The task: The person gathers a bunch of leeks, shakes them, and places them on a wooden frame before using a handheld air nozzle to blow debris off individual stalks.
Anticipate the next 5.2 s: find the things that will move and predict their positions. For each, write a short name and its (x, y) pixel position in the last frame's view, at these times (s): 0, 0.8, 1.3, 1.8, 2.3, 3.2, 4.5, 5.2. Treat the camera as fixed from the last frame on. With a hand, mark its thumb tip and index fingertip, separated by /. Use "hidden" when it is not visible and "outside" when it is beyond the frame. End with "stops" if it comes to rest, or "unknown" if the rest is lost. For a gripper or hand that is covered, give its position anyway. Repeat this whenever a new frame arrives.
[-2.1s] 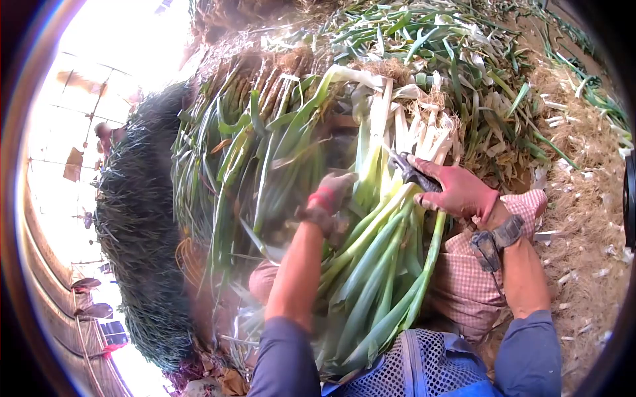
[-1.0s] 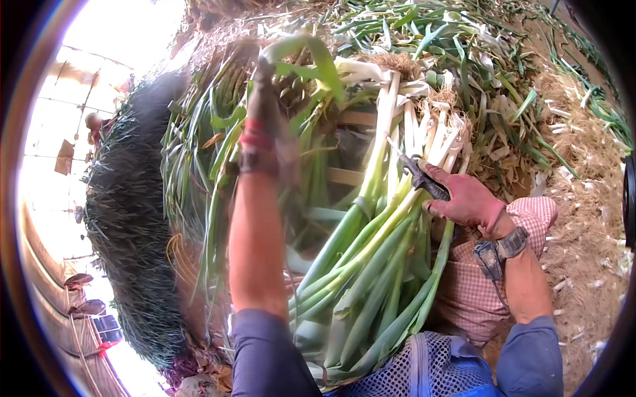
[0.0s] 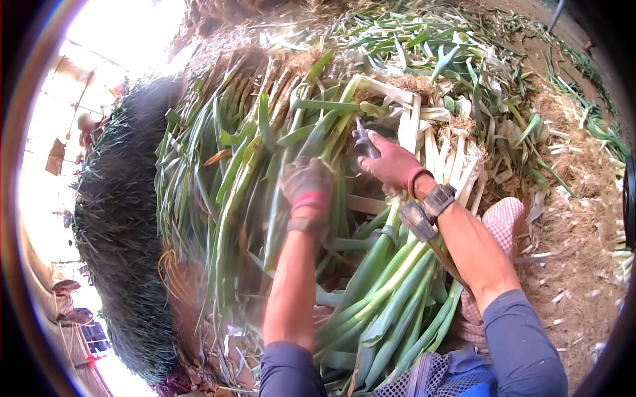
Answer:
handheld air nozzle: (366, 144) (362, 182) (359, 209) (365, 146) (376, 139) (391, 182) (400, 192) (396, 181)
leek with loose outer leaves: (323, 144) (321, 163) (311, 167) (318, 163) (325, 156) (349, 177) stops
left hand: (329, 169)/(317, 159) (333, 185)/(310, 189) (325, 186)/(312, 188) (325, 185)/(312, 186) (330, 182)/(319, 183) (342, 189)/(321, 167) (321, 175)/(321, 164) (300, 81)/(295, 74)
right hand: (363, 159)/(375, 131) (366, 210)/(374, 170) (366, 232)/(366, 188) (364, 164)/(375, 134) (376, 161)/(385, 129) (398, 212)/(400, 172) (408, 216)/(406, 172) (399, 209)/(397, 166)

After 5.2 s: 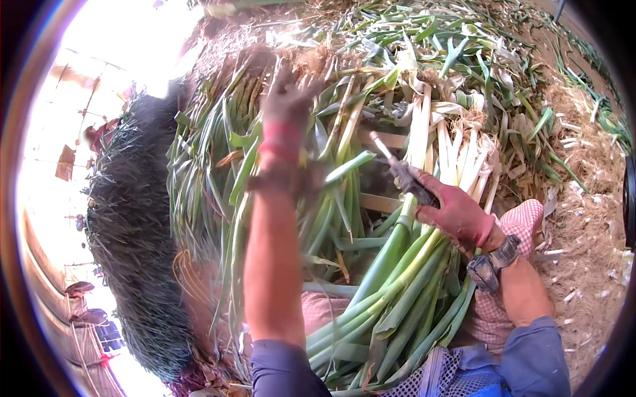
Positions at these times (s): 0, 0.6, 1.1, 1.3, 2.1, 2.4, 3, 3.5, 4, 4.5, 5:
handheld air nozzle: (409, 182) (364, 165) (371, 132) (388, 177) (409, 195) (429, 168) (403, 214) (369, 152) (361, 116) (397, 185) (371, 130)
leek with loose outer leaves: (340, 159) (340, 157) (341, 156) (346, 162) (382, 188) (378, 203) (379, 199) (374, 192) stops
leek with white stalk: hidden hidden hidden hidden hidden hidden (346, 171) (343, 158) (344, 147) (351, 163) (358, 167)
left hand: (308, 82)/(303, 75) (328, 162)/(318, 159) (338, 173)/(328, 171) (348, 186)/(328, 183) (368, 208)/(363, 206) (333, 176)/(333, 176) (386, 225)/(383, 222) (358, 177)/(346, 175) (353, 170)/(342, 161) (365, 195)/(346, 178) (368, 193)/(359, 188)
right hand: (413, 211)/(410, 167) (370, 183)/(373, 147) (374, 151)/(379, 121) (396, 198)/(394, 160) (421, 222)/(416, 178) (428, 203)/(431, 156) (419, 237)/(410, 192) (381, 172)/(379, 141) (365, 130)/(367, 102) (408, 205)/(401, 167) (378, 149)/(380, 117)

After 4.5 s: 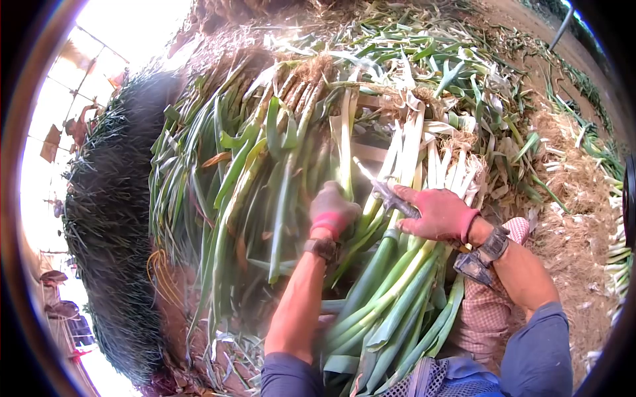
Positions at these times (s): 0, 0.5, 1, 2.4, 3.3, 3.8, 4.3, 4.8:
handheld air nozzle: (392, 198) (368, 143) (413, 194) (407, 201) (363, 129) (365, 114) (398, 196) (369, 208)
leek with white stalk: (345, 174) (351, 178) (387, 198) (374, 197) (374, 197) (374, 197) hidden hidden
leek with white stalk: hidden hidden hidden (346, 157) (342, 155) (343, 147) (375, 183) (374, 174)
left hand: (356, 207)/(337, 189) (358, 205)/(350, 200) (384, 230)/(379, 222) (305, 69)/(315, 71) (349, 180)/(342, 176) (348, 165)/(337, 154) (368, 196)/(360, 199) (274, 141)/(274, 142)
right hand: (401, 219)/(396, 181) (374, 162)/(377, 131) (418, 213)/(414, 176) (412, 222)/(409, 186) (369, 146)/(371, 122) (369, 126)/(372, 102) (407, 215)/(400, 179) (379, 226)/(375, 190)

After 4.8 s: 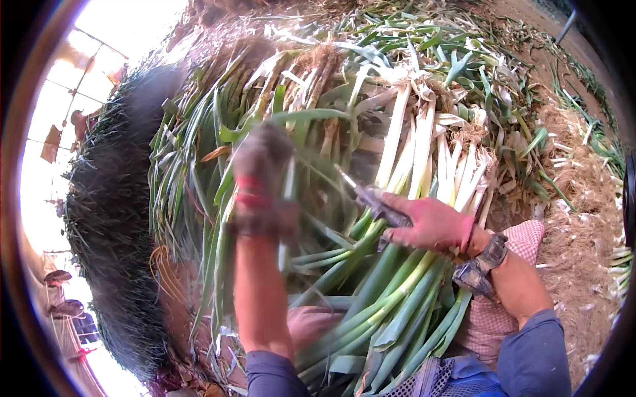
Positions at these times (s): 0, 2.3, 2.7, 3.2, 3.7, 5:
handheld air nozzle: (378, 206) (424, 177) (368, 197) (352, 176) (359, 119) (378, 212)
slender leek: hidden hidden (329, 149) (321, 161) (324, 157) (366, 185)
left hand: (275, 135)/(276, 135) (315, 42)/(334, 50) (330, 157)/(329, 154) (321, 183)/(314, 177) (316, 173)/(312, 170) (351, 218)/(340, 214)
right hand: (389, 226)/(384, 186) (425, 201)/(425, 158) (380, 219)/(375, 179) (357, 194)/(361, 160) (359, 135)/(368, 110) (390, 233)/(382, 195)

